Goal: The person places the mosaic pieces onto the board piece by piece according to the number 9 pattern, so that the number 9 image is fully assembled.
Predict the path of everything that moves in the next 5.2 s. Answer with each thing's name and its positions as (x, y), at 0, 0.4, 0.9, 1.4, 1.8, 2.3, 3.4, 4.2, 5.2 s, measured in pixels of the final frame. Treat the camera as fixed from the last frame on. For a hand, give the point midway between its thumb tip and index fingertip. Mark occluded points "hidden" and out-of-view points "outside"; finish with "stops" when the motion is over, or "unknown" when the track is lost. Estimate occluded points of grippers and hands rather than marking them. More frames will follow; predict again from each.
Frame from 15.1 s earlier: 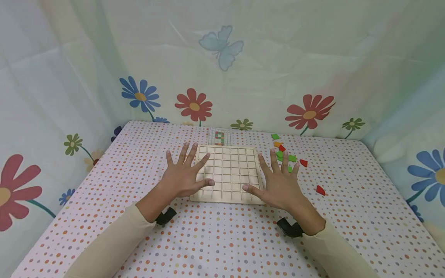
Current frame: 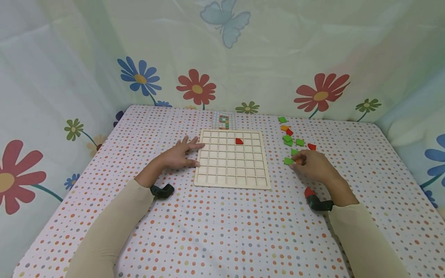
green square mosaic piece: (289, 161) (289, 161) (289, 163) (288, 163) (283, 164) (266, 161) (234, 141) stops
right hand: (302, 163) (303, 166) (303, 167) (301, 167) (296, 167) (279, 165) (248, 143) (243, 142) (243, 142)

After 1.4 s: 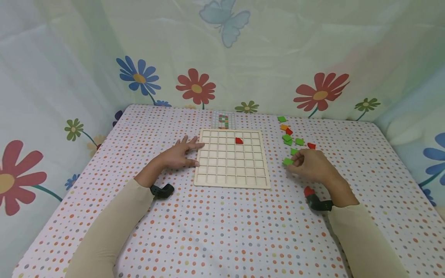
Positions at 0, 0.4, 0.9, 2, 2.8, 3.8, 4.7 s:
green square mosaic piece: (287, 162) (282, 163) (266, 160) (234, 140) stops
right hand: (301, 166) (296, 167) (279, 165) (248, 143) (242, 142) stops

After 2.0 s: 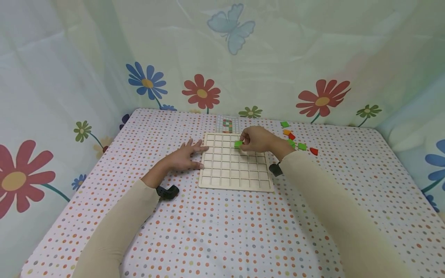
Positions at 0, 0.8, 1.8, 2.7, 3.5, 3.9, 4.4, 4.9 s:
right hand: (251, 146) (246, 145) (246, 145) (245, 143) (259, 172) (274, 182) (287, 176) (299, 169)

